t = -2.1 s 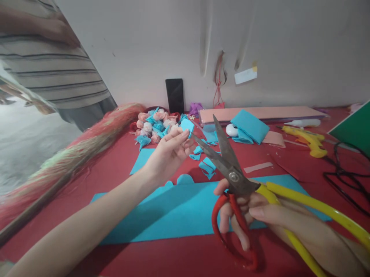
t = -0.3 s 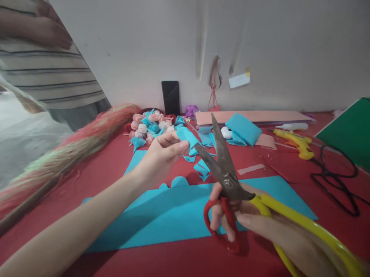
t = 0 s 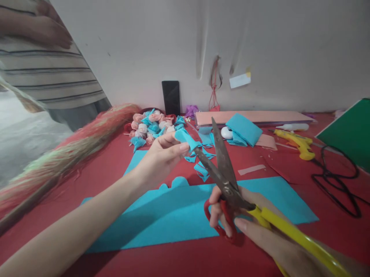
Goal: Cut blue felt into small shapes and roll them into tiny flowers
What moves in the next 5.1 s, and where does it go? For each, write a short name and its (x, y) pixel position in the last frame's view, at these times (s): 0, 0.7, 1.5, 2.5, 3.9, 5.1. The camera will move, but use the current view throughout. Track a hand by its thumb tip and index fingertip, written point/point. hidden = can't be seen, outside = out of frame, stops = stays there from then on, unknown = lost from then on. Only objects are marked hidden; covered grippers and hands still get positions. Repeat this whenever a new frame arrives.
scissors with red and yellow handles: (231, 194) (236, 195) (239, 196) (233, 192) (235, 196) (248, 171)
small folded blue felt piece: (187, 139) (185, 139) (191, 138) (188, 140) (195, 144) (211, 166)
right hand: (223, 217)/(210, 205) (222, 202)/(216, 204) (225, 215)/(211, 205) (223, 217)/(212, 210) (241, 226)/(215, 205) (235, 184)/(242, 204)

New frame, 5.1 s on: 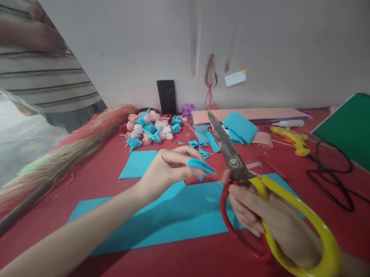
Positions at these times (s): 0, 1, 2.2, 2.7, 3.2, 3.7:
scissors with red and yellow handles: (238, 169) (241, 164) (223, 168) (215, 182) (217, 187) (214, 214)
small folded blue felt piece: (201, 166) (218, 187) (201, 196) (204, 216) (179, 167) (175, 166)
left hand: (206, 174)/(206, 171) (210, 162)/(214, 199) (205, 200)/(203, 226) (208, 215)/(196, 233) (179, 167)/(178, 190) (176, 167)/(178, 188)
right hand: (224, 183)/(233, 203) (224, 191)/(226, 175) (207, 196)/(212, 177) (207, 211)/(202, 186) (196, 210)/(198, 204) (193, 237)/(191, 219)

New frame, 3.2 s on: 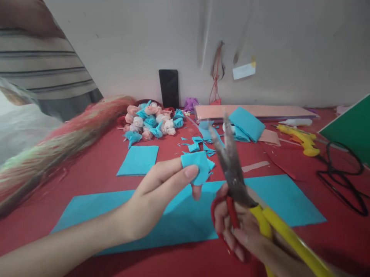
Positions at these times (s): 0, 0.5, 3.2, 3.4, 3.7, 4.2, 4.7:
scissors with red and yellow handles: (239, 191) (233, 222) (229, 210) (230, 212) (230, 212) (233, 183) (243, 167)
small folded blue felt piece: (197, 166) (192, 165) (202, 174) (202, 173) (204, 178) (206, 178) (225, 210)
left hand: (197, 166)/(197, 196) (192, 166)/(198, 193) (208, 174)/(214, 204) (206, 172)/(211, 202) (207, 178)/(209, 210) (208, 177)/(208, 208) (217, 210)/(207, 213)
right hand: (215, 219)/(215, 210) (210, 251)/(204, 228) (207, 231)/(204, 221) (211, 235)/(208, 221) (210, 226)/(212, 224) (217, 197)/(214, 195) (222, 195)/(237, 212)

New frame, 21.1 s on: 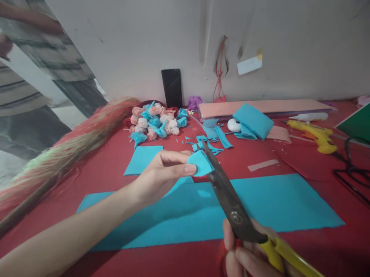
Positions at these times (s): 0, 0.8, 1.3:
small folded blue felt piece: (199, 163) (194, 160) (192, 153)
left hand: (200, 169)/(200, 175) (195, 166)/(192, 174) (193, 159)/(189, 171)

